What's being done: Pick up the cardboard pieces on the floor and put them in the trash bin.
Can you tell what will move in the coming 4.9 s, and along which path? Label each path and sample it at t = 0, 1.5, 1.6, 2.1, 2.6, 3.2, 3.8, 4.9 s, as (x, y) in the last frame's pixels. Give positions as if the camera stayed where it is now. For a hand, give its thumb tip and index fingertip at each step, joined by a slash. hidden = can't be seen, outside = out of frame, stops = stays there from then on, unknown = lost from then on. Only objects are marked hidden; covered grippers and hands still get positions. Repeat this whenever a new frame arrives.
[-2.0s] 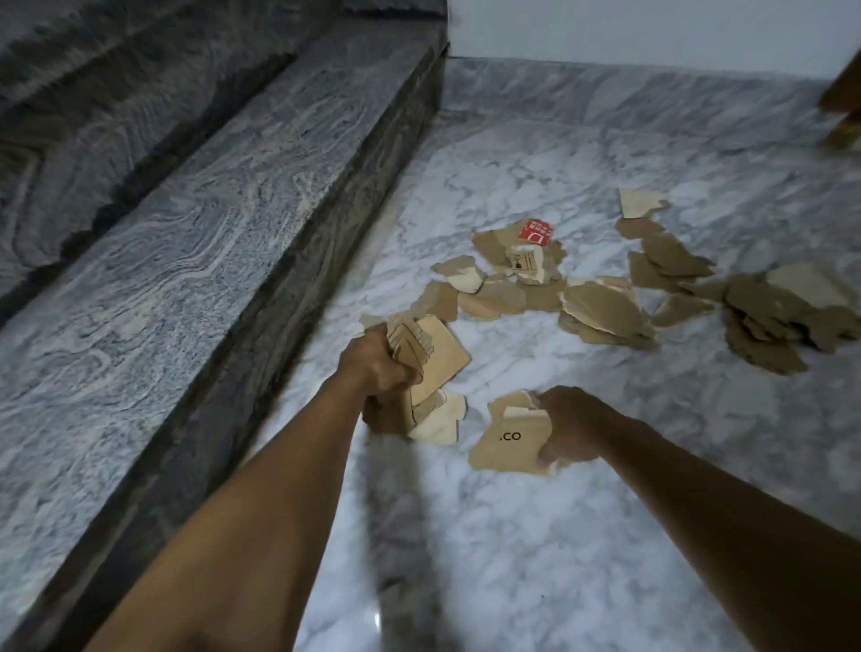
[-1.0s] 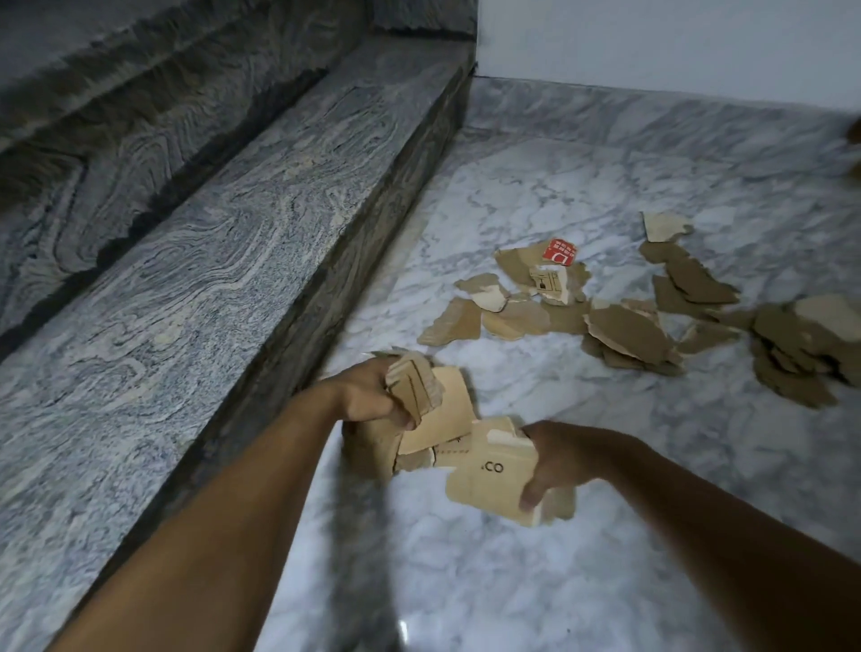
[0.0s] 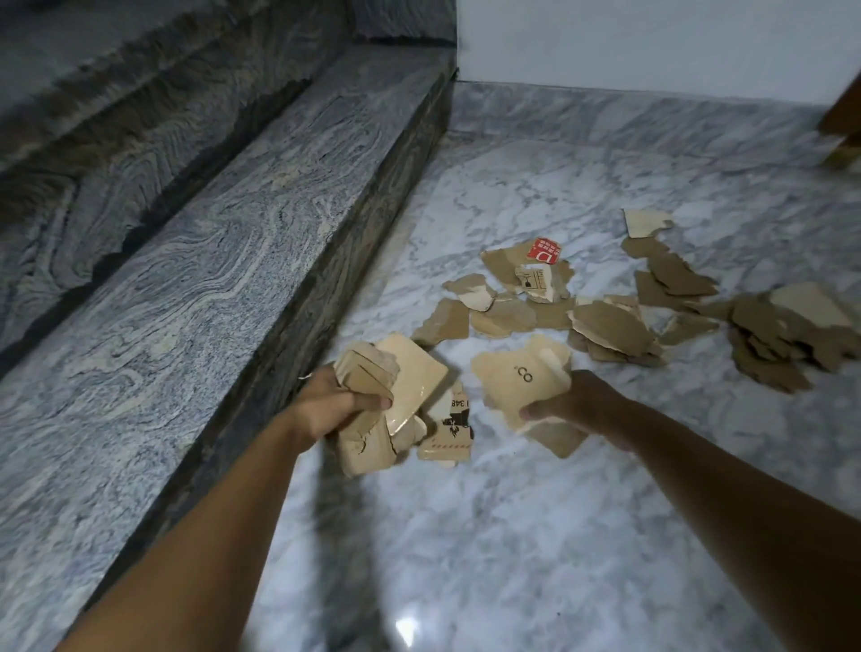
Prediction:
bunch of torn brown cardboard pieces: (381, 398) (595, 383) (697, 403) hidden hidden hidden hidden hidden
cardboard pieces printed with '.co': (525, 383) (708, 322) (846, 346) hidden hidden hidden hidden hidden
left hand: (386, 412)/(382, 387) (645, 317)/(635, 317) (787, 324)/(768, 339) unknown
right hand: (523, 421)/(534, 402) (703, 344)/(691, 325) (855, 367)/(828, 351) unknown

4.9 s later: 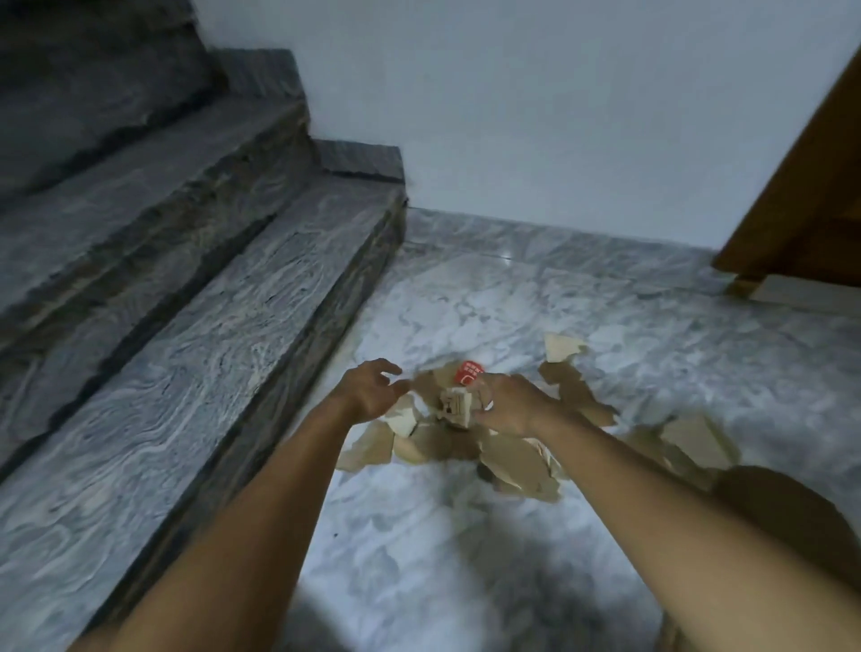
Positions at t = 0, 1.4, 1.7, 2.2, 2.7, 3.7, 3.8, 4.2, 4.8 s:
bunch of brown and cream cardboard scraps: (379, 441) (406, 419) (402, 416) (422, 438) (410, 426) (455, 444) (468, 455) (470, 463) (474, 440)
bunch of brown cardboard scraps: (519, 464) (507, 442) (509, 435) (510, 457) (508, 454) (540, 385) (548, 393) (516, 462) (565, 442)
left hand: (415, 380)/(403, 373) (407, 428)/(398, 411) (397, 428)/(391, 399) (420, 454)/(419, 431) (400, 441)/(398, 429) (444, 447)/(448, 441) (456, 468)/(459, 458) (477, 477)/(472, 457) (448, 452)/(457, 439)
right hand: (467, 420)/(467, 394) (495, 437)/(512, 428) (496, 424)/(506, 415) (504, 479)/(518, 455) (507, 452)/(520, 452) (534, 391)/(544, 381) (544, 410)/(552, 392) (517, 492)/(518, 446) (560, 460)/(569, 437)

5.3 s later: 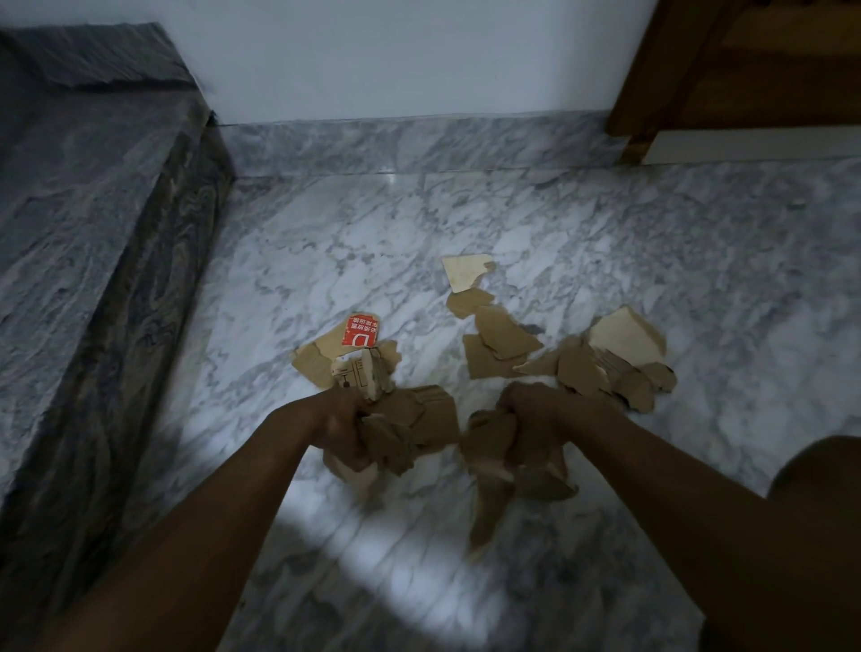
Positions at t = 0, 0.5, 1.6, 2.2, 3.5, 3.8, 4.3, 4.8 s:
bunch of brown and cream cardboard scraps: (401, 426) (420, 419) (306, 396) (309, 378) (361, 353) (347, 358) (264, 399) (274, 412)
bunch of brown cardboard scraps: (500, 454) (479, 525) (417, 438) (390, 432) (438, 419) (434, 418) (368, 356) (360, 363)
left hand: (370, 463)/(375, 443) (386, 450)/(398, 421) (323, 407)/(317, 385) (323, 382)/(296, 338) (373, 361)/(343, 333) (361, 358)/(346, 331) (280, 392)/(244, 366) (288, 405)/(255, 378)
right hand: (506, 470)/(503, 439) (490, 518)/(462, 484) (417, 451)/(422, 389) (396, 450)/(399, 425) (442, 420)/(427, 392) (429, 415)/(423, 391) (371, 374)/(375, 332) (364, 381)/(368, 339)

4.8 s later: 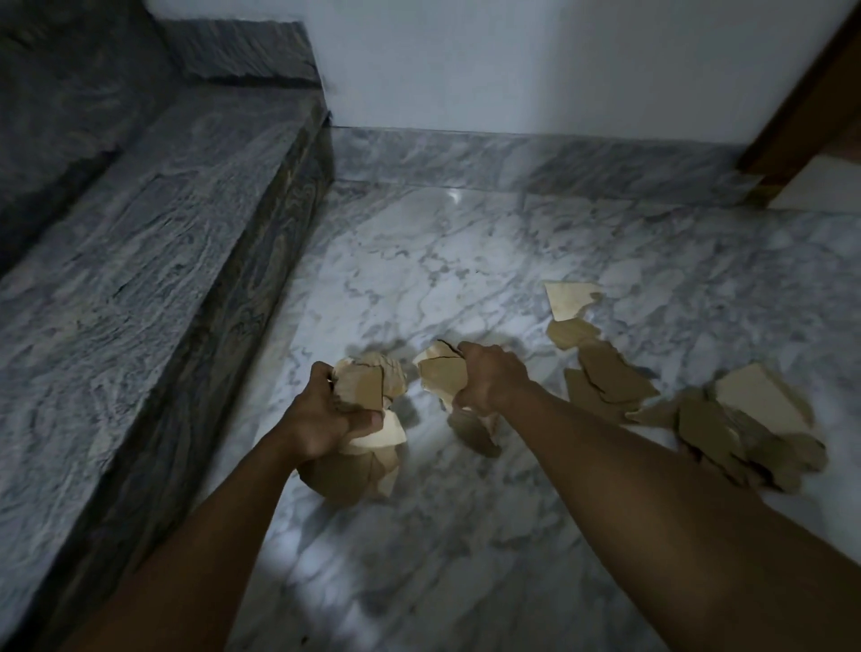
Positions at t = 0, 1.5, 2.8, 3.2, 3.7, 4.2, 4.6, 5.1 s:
bunch of brown and cream cardboard scraps: (363, 423) (564, 318) (608, 372) (620, 364) (678, 359) (748, 352) (851, 362) outside
bunch of brown cardboard scraps: (451, 383) (763, 372) outside (784, 458) (773, 451) outside outside outside
left hand: (380, 418)/(346, 384) (583, 315)/(569, 308) (631, 382)/(623, 364) (653, 368)/(643, 353) (719, 368)/(707, 351) (783, 354)/(777, 342) outside outside
right hand: (454, 404)/(460, 359) (746, 403)/(765, 390) outside (785, 471)/(781, 442) (779, 461)/(779, 430) outside outside outside

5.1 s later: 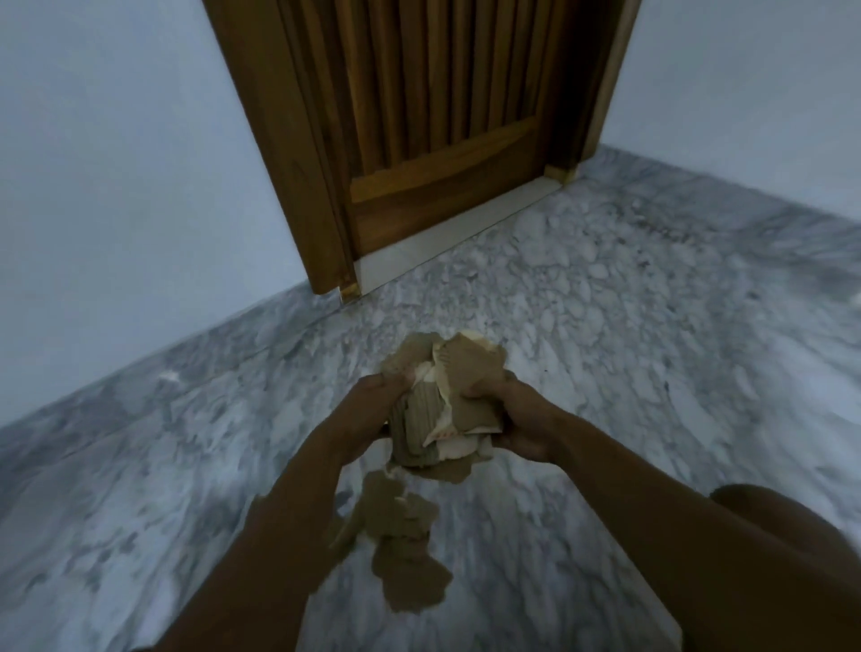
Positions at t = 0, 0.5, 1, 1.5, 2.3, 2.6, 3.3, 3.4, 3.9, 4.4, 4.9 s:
bunch of brown and cream cardboard scraps: (422, 407) (624, 355) outside hidden hidden hidden hidden hidden hidden hidden hidden
bunch of brown cardboard scraps: (468, 383) (704, 353) outside hidden hidden hidden hidden hidden hidden hidden hidden
left hand: (413, 370)/(426, 387) (618, 309)/(623, 306) outside unknown
right hand: (464, 388)/(464, 371) (672, 360)/(658, 343) outside unknown

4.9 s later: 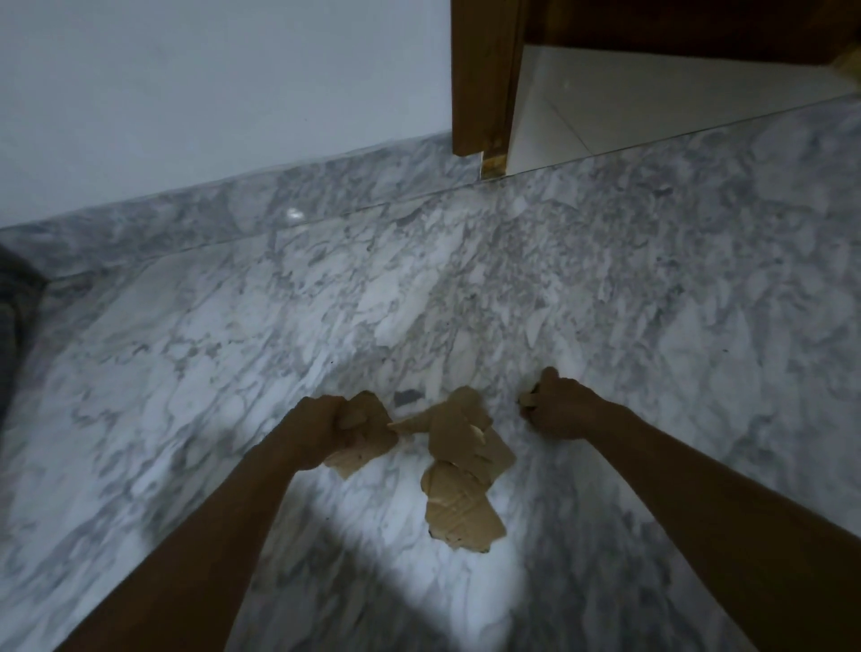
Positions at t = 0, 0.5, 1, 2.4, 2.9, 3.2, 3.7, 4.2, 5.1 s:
small bunch of brown cardboard scraps: (361, 433) (440, 446) (452, 448) (368, 453) (427, 450) (456, 448) (399, 419) (354, 439) (410, 383)
flat brown cardboard scraps: (463, 512) (463, 512) (463, 512) (463, 512) (463, 512) (463, 512) (463, 512) (451, 471) (442, 364)
left hand: (357, 433)/(346, 425) (451, 449)/(432, 425) (453, 453)/(441, 412) (371, 454)/(353, 449) (431, 454)/(417, 436) (441, 446)/(443, 416) (394, 421)/(386, 415) (346, 440)/(337, 440) (401, 370)/(415, 356)
right hand: (519, 411)/(549, 379) (524, 429)/(533, 431) (497, 441)/(506, 409) (476, 472)/(473, 439) (513, 444)/(514, 415) (553, 476)/(551, 429) (473, 419)/(482, 412) (450, 466)/(463, 426) (414, 369)/(438, 364)

